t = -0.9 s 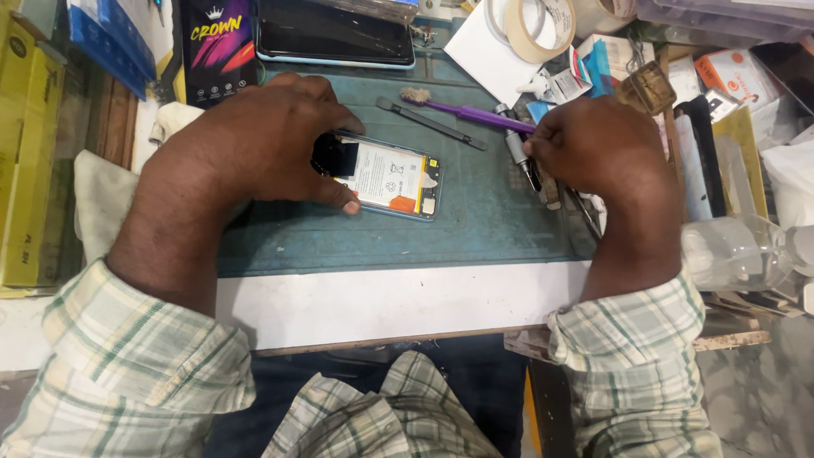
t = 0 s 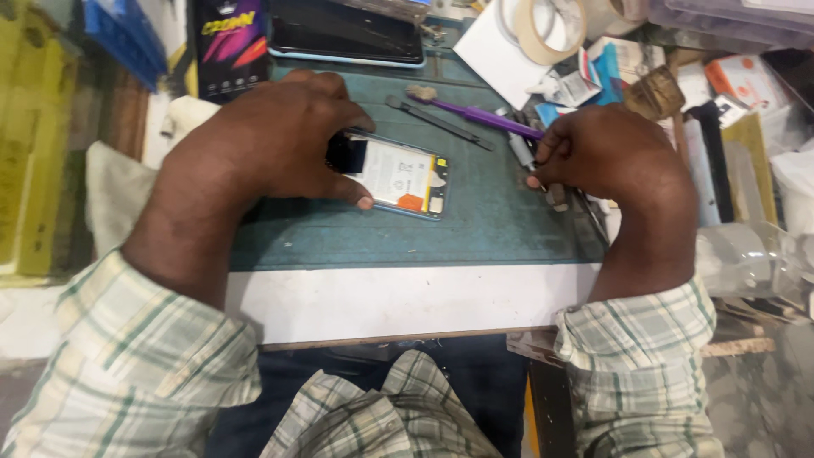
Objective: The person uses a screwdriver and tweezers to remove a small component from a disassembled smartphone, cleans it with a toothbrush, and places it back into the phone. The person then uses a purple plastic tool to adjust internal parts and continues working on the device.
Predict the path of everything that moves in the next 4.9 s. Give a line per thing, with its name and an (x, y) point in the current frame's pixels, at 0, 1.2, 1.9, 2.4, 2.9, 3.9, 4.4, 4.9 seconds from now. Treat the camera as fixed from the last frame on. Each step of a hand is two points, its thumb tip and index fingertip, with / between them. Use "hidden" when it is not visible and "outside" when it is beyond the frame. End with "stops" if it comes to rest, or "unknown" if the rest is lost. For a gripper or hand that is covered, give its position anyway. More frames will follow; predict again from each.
opened smartphone with exposed battery: (374, 173) (379, 157) (359, 173) (359, 175) (364, 175) (371, 178) (370, 193) (372, 195)
thin metal pry tool: (591, 216) (591, 216) (591, 216) hidden hidden (513, 278) (509, 301) (490, 286)
left hand: (358, 210)/(363, 130) (367, 160)/(369, 110) (373, 194)/(356, 109) (332, 216)/(355, 140) (339, 219)/(364, 130) (352, 226)/(359, 141) (383, 189)/(371, 155) (377, 215)/(374, 151)
right hand: (538, 176)/(552, 162) (219, 285)/(199, 257) outside (489, 205)/(494, 190) (564, 180)/(571, 187) (484, 235)/(492, 213) (471, 247)/(479, 229) (462, 242)/(468, 220)

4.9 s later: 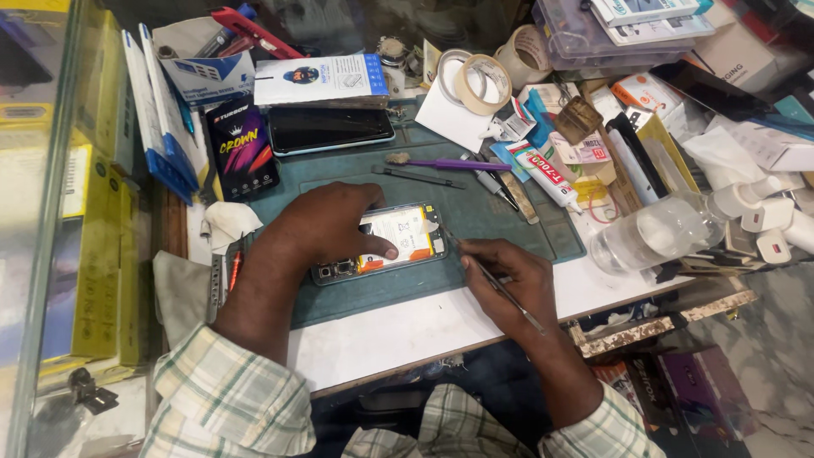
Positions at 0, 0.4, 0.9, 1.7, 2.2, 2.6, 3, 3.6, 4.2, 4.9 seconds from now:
opened smartphone with exposed battery: (382, 244) (381, 245) (381, 245) (383, 244) (382, 242) (392, 246) (433, 240) stops
thin metal pry tool: (499, 286) (487, 285) (476, 271) (489, 242) (500, 250) (494, 239) (512, 265) (508, 256) (506, 252) (517, 252)
left hand: (391, 259)/(375, 208) (393, 263)/(377, 205) (391, 261)/(375, 208) (392, 260)/(376, 212) (395, 260)/(378, 209) (410, 210)/(396, 211) (435, 241)/(421, 230) (432, 248)/(419, 240) (420, 241)/(429, 233) (417, 233)/(456, 232)
right hand: (466, 263)/(466, 244) (455, 259)/(459, 241) (451, 245)/(454, 230) (449, 223)/(444, 210) (469, 230)/(468, 216) (454, 219)/(452, 199) (471, 240)/(472, 229) (458, 253)/(457, 238) (462, 242)/(458, 228) (478, 244)/(474, 225)

